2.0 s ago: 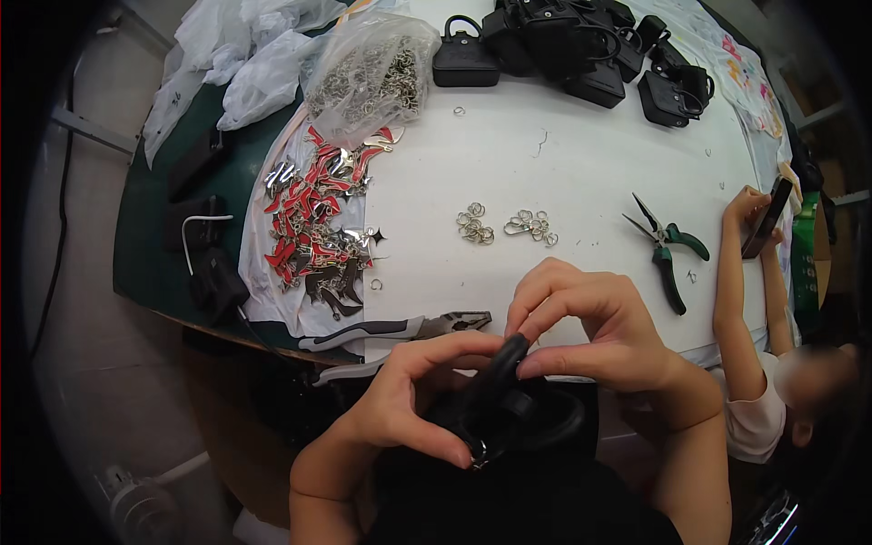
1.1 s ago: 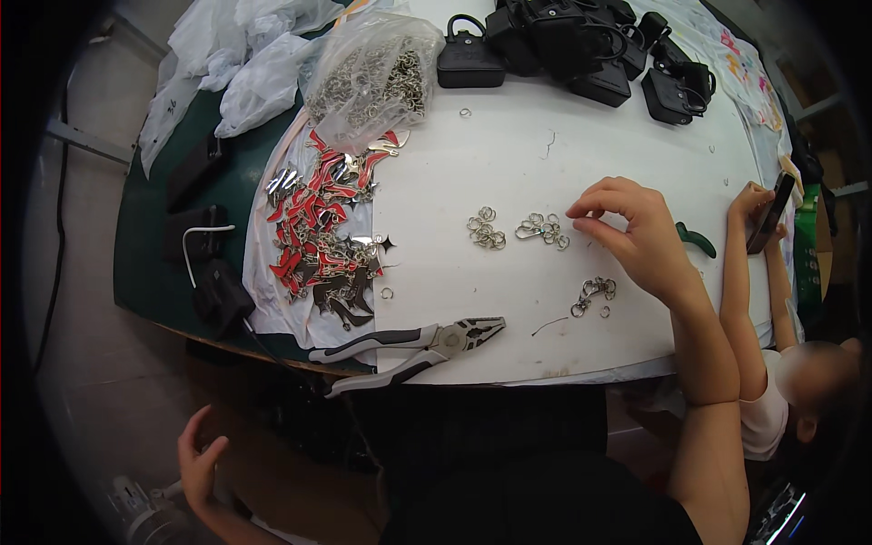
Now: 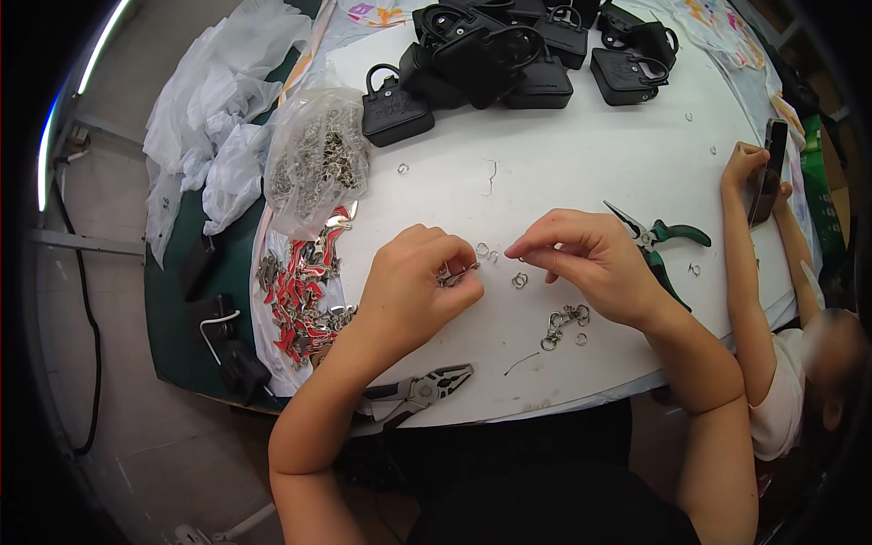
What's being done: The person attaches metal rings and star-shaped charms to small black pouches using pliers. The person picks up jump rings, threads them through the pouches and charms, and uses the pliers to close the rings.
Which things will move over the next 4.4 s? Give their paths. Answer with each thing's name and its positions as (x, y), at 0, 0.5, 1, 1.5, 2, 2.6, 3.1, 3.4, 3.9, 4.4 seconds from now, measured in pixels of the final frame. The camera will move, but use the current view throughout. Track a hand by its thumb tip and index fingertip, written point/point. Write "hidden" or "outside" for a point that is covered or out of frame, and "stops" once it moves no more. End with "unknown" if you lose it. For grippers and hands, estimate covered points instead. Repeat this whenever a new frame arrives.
small black pouch: (538, 86) (538, 86) (538, 86) (561, 93) (457, 341) (457, 389) (453, 377) (453, 373) (480, 356) (472, 379)
grey-handled combination pliers: (416, 391) (416, 391) (416, 391) (416, 391) hidden hidden hidden hidden (402, 399) (392, 412)
silver swivel clasp with chain: (456, 275) (480, 277) (559, 231) (639, 183) (564, 351) hidden hidden hidden hidden hidden
silver jump ring: (516, 258) (498, 282) (560, 213) (650, 148) (538, 324) (506, 379) (504, 370) (504, 365) (502, 356) (495, 388)
left hand: (465, 279)/(466, 259) (469, 279)/(465, 271) (529, 210)/(521, 175) (579, 119)/(551, 57) (392, 323)/(430, 252) (456, 399)/(446, 332) (472, 416)/(464, 373) (466, 406)/(433, 370) (411, 420)/(387, 411) (378, 440)/(351, 429)
right hand: (529, 255)/(513, 249) (505, 282)/(500, 278) (568, 224)/(569, 213) (659, 156)/(651, 146) (550, 331)/(548, 319) (514, 382)/(510, 365) (507, 362)/(498, 351) (500, 340)/(503, 334) (505, 357)/(514, 349) (497, 381)/(508, 374)

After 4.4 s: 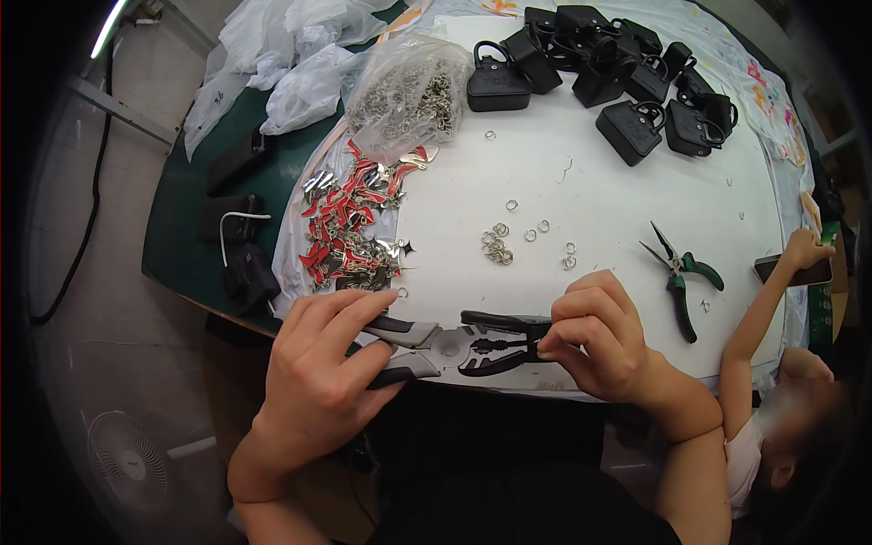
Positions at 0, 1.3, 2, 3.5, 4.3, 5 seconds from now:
small black pouch: (511, 338) (477, 344) (461, 349) (484, 315) stops
grey-handled combination pliers: (426, 350) (377, 343) (360, 345) (477, 353) stops
green-handled needle-nose pliers: (679, 271) (606, 371) (570, 366) (652, 239) stops
silver swivel clasp with chain: hidden (515, 336) (483, 328) hidden hidden hidden
red high-heel charm: hidden hidden hidden hidden (403, 163) (525, 237)
silver jump ring: (535, 349) (473, 355) (464, 354) hidden hidden hidden
silver jump ring: (544, 226) (544, 226) (544, 226) (547, 224) (545, 246) (525, 278)
left hand: (391, 381)/(374, 360) (357, 358)/(348, 316) (338, 350)/(333, 308) (459, 342)/(463, 274) (403, 174)/(405, 169) (511, 260)/(516, 241)
right hand: (535, 345)/(556, 335) (588, 399)/(631, 323) (558, 413)/(591, 340) (552, 235)/(553, 223) (550, 253)/(549, 243) (532, 288)/(528, 277)

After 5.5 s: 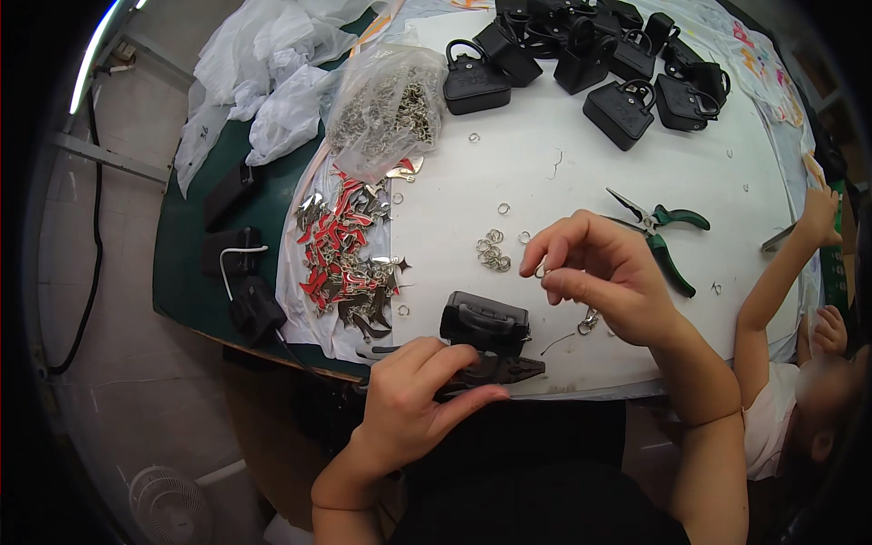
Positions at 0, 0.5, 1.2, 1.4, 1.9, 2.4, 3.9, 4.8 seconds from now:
small black pouch: (484, 324) (497, 315) (509, 332) (512, 333) (516, 337) (519, 348) (536, 367) (496, 313)
silver jump ring: (541, 271) (517, 353) (509, 302) (508, 301) (507, 289) (519, 302) (487, 321) (494, 324)
left hand: (502, 398)/(474, 363) (474, 303)/(466, 273) (503, 310)/(497, 279) (500, 310)/(492, 280) (501, 317)/(498, 285) (507, 331)/(508, 303) (497, 307)/(501, 309) (516, 339)/(495, 320)
right hand: (552, 282)/(554, 268) (534, 356)/(534, 340) (524, 307)/(517, 287) (523, 308)/(518, 287) (521, 302)/(519, 281) (526, 322)/(519, 302) (545, 319)/(523, 316) (533, 335)/(518, 312)

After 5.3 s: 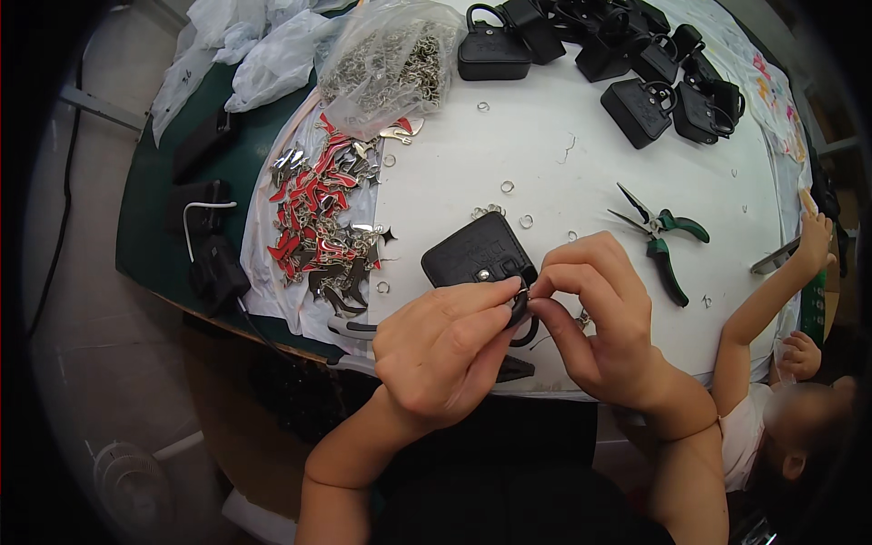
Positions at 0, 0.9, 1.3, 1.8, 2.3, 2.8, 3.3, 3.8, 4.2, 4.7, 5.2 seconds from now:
small black pouch: (480, 263) (490, 272) (499, 270) (524, 307) (533, 321) (520, 320) (528, 324) (489, 322) (474, 323) (468, 308) (471, 298)
grey-handled combination pliers: (501, 368) (501, 368) (501, 368) (441, 359) (389, 354) (415, 372) (430, 376) (381, 356) (366, 354) (372, 351) (378, 341)
green-handled needle-nose pliers: (657, 232) (657, 232) (657, 232) (657, 232) (657, 232) (657, 232) (657, 232) (659, 224) (598, 379) stops
silver jump ring: (523, 292) (529, 300) (526, 289) (541, 340) (540, 372) (521, 384) (533, 385) (493, 364) (480, 367) (491, 351) (499, 343)
left hand: (505, 312)/(507, 304) (511, 333)/(506, 313) (513, 319)/(501, 302) (433, 388)/(416, 362) (381, 388)/(343, 371) (386, 398)/(360, 362) (368, 397)/(350, 371) (326, 370)/(334, 319) (325, 366)/(318, 316) (341, 357)/(328, 315) (352, 352)/(338, 296)
right hand: (539, 293)/(544, 283) (538, 311)/(552, 304) (534, 306)/(546, 303) (557, 347)/(565, 337) (554, 378)/(562, 364) (541, 394)/(542, 377) (551, 395)/(564, 366) (667, 262)/(687, 215) (599, 400)/(624, 331) (578, 402)/(610, 343) (579, 414)/(607, 352)

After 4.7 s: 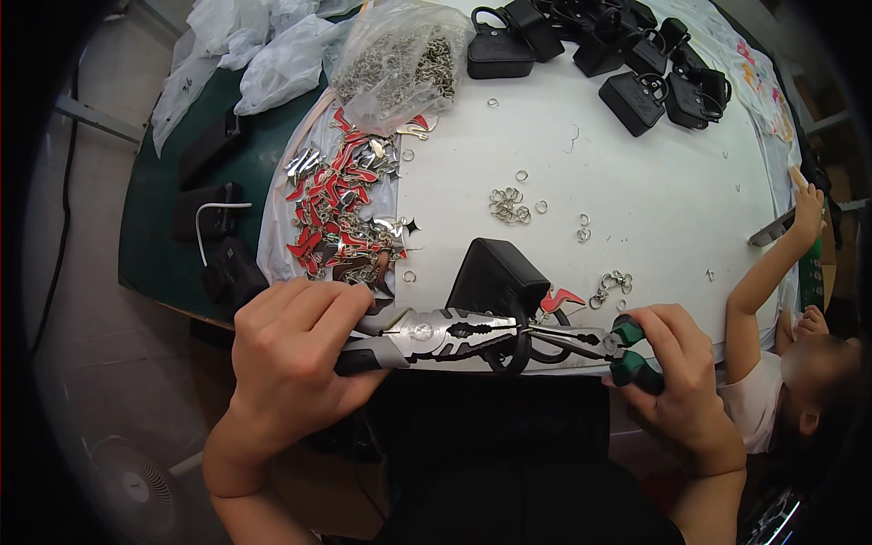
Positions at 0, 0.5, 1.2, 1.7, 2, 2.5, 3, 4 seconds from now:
small black pouch: (497, 289) (499, 279) (558, 277) (460, 321) (459, 328) (255, 443) hidden hidden
grey-handled combination pliers: (403, 339) (406, 330) (465, 315) (462, 322) stops
green-handled needle-nose pliers: (617, 346) (620, 347) (666, 334) (678, 233) (659, 218) stops
red high-heel charm: (560, 300) (561, 294) (615, 294) (509, 347) (411, 387) (306, 419) hidden hidden
silver jump ring: (522, 328) (528, 321) (572, 317) (492, 318) (486, 304) (276, 435) hidden hidden
silver jump ring: (583, 219) (583, 219) (583, 219) (583, 219) (583, 219) (572, 228) (603, 211) (623, 205)
left hand: (372, 348)/(360, 304) (381, 344)/(371, 284) (530, 381)/(502, 325) (483, 298)/(475, 289) (462, 317)/(478, 287) (261, 447)/(262, 422) (436, 276)/(433, 236) (581, 296)/(603, 285)
right hand: (603, 375)/(629, 314) (605, 388)/(626, 324) (651, 359)/(678, 302) (667, 256)/(686, 227) (650, 238)/(675, 198) (583, 232)/(581, 224) (605, 213)/(612, 206) (627, 198)/(620, 193)

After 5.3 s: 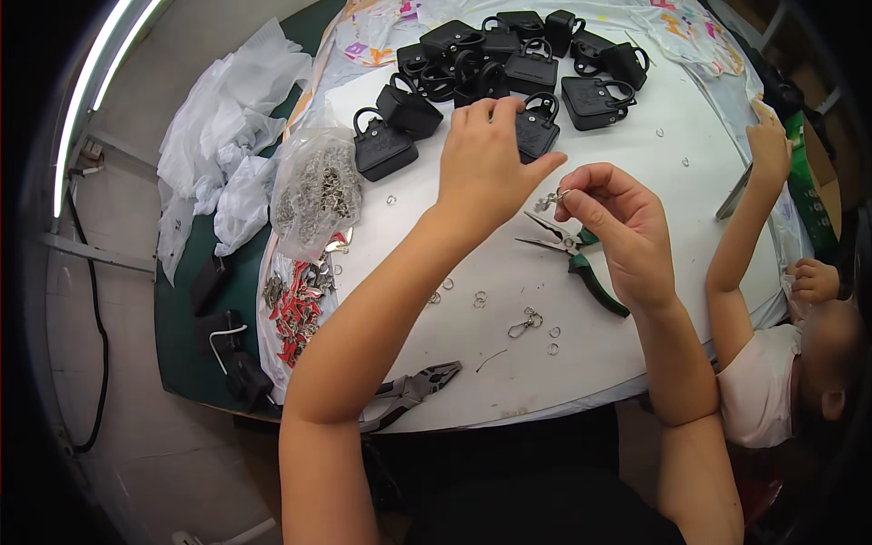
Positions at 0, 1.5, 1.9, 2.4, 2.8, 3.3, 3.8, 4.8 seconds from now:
small black pouch: (534, 132) (442, 292) (433, 321) (436, 342) (454, 367) (444, 386) (463, 384) (426, 390)
grey-handled combination pliers: (405, 391) (405, 391) (405, 391) (405, 391) (406, 390) (385, 410) (383, 411) (357, 412)
green-handled needle-nose pliers: (578, 251) (578, 251) (578, 251) (578, 251) (578, 251) (578, 251) (578, 251) (536, 384)
silver swivel clasp with chain: (549, 202) (481, 324) hidden hidden hidden hidden (479, 392) (458, 410)
silver jump ring: (561, 195) (480, 305) (462, 317) (458, 325) (462, 365) (445, 399) (451, 394) (413, 402)
left hand: (553, 156)/(516, 103) (451, 326)/(421, 249) (454, 339)/(406, 316) (477, 366)/(403, 331) (409, 416)/(382, 411) (382, 446)/(344, 429) (371, 442)/(338, 423) (355, 436)/(321, 391)
right hand: (569, 198)/(561, 187) (483, 310)/(493, 302) (480, 321)/(483, 313) (467, 331)/(473, 323) (480, 360)/(481, 349) (466, 394)/(465, 383) (503, 361)/(503, 318) (536, 418)/(531, 356)

